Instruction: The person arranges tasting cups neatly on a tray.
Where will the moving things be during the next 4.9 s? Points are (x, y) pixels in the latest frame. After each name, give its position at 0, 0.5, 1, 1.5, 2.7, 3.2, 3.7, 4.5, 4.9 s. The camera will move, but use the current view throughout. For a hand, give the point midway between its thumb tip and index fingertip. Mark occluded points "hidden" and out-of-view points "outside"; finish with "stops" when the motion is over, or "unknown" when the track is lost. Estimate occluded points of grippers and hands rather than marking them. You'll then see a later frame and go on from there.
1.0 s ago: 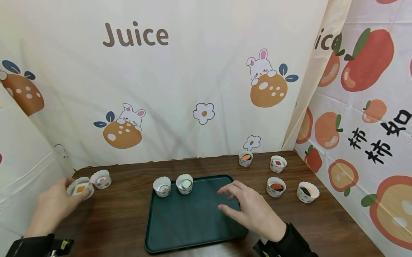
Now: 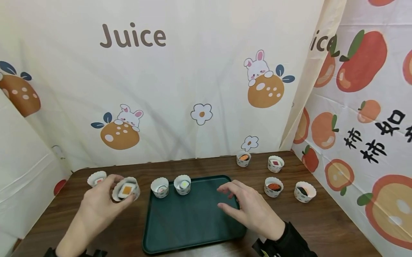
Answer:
paper cup with yellow-centered square sushi: (126, 191) (161, 198) (188, 205) (197, 210) (200, 209) (203, 209) (205, 209) (206, 189) (203, 186)
left hand: (127, 191) (163, 199) (192, 208) (201, 213) (196, 212) (199, 215) (196, 216) (162, 191) (149, 183)
right hand: (217, 200) (215, 202) (211, 206) (207, 212) (204, 212) (202, 213) (200, 212) (204, 192) (201, 188)

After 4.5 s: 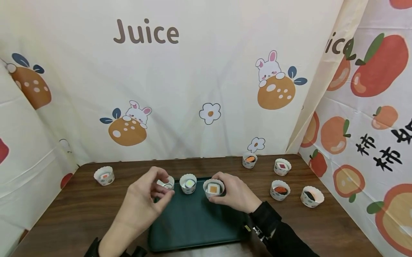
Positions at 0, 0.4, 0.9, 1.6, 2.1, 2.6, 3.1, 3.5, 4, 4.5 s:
paper cup with yellow-centered square sushi: (214, 189) (210, 186) (209, 184) stops
left hand: (171, 190) (158, 182) (157, 180) (156, 179) (146, 177) (111, 172) (101, 173) (102, 175) (100, 177) (97, 177)
right hand: (210, 192) (207, 188) (207, 184) (212, 181) (217, 186) (223, 192) (224, 197) (223, 197) (226, 196) (227, 197)

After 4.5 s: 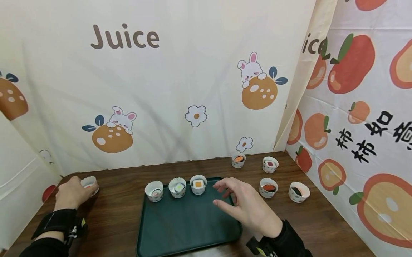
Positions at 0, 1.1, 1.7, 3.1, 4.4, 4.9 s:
paper cup with salmon-centered square sushi: (89, 186) (91, 186) (96, 185) (134, 184) (185, 210) (191, 208)
left hand: (82, 187) (86, 186) (93, 184) (136, 184) (190, 208) (195, 208)
right hand: (214, 198) (214, 197) (214, 196) (216, 196) (209, 204) (208, 204)

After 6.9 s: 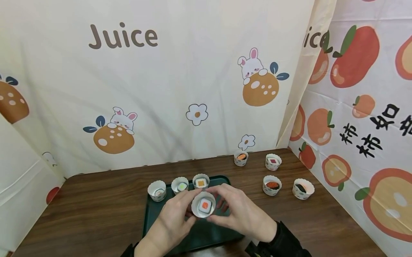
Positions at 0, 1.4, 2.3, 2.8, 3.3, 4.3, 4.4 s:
paper cup with salmon-centered square sushi: (203, 205) (216, 196) (218, 181) stops
left hand: (200, 206) (190, 201) (178, 196) stops
right hand: (207, 206) (211, 197) (216, 182) (217, 183) (217, 182) (226, 158) (229, 156)

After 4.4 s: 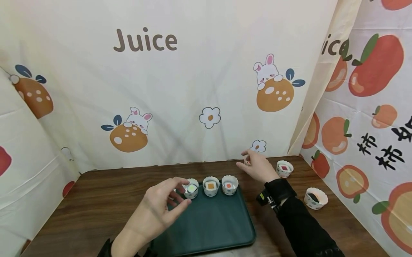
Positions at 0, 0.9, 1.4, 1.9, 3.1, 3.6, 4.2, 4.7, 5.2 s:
paper cup with orange-topped oval sushi: (248, 161) (250, 162) (250, 165) (250, 166) (246, 174) (242, 185) (234, 193) (229, 198) (221, 204)
left hand: (190, 196) (191, 195) (191, 195) (189, 195) (188, 194) (191, 195) (198, 201) (206, 203) (210, 209)
right hand: (240, 160) (247, 159) (247, 165) (247, 165) (240, 174) (234, 185) (225, 193) (221, 198) (213, 204)

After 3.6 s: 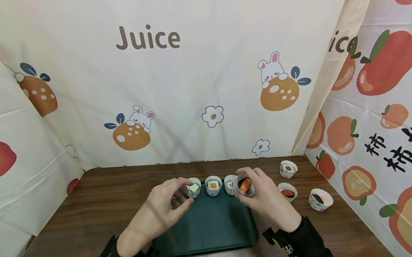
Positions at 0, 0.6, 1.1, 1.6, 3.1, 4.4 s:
paper cup with orange-topped oval sushi: (245, 186) (237, 194) (231, 199) (224, 205) (203, 211) (168, 218)
left hand: (193, 195) (200, 201) (209, 203) (212, 209) (212, 211) (175, 221)
right hand: (237, 185) (227, 193) (223, 198) (215, 204) (215, 217) (223, 211)

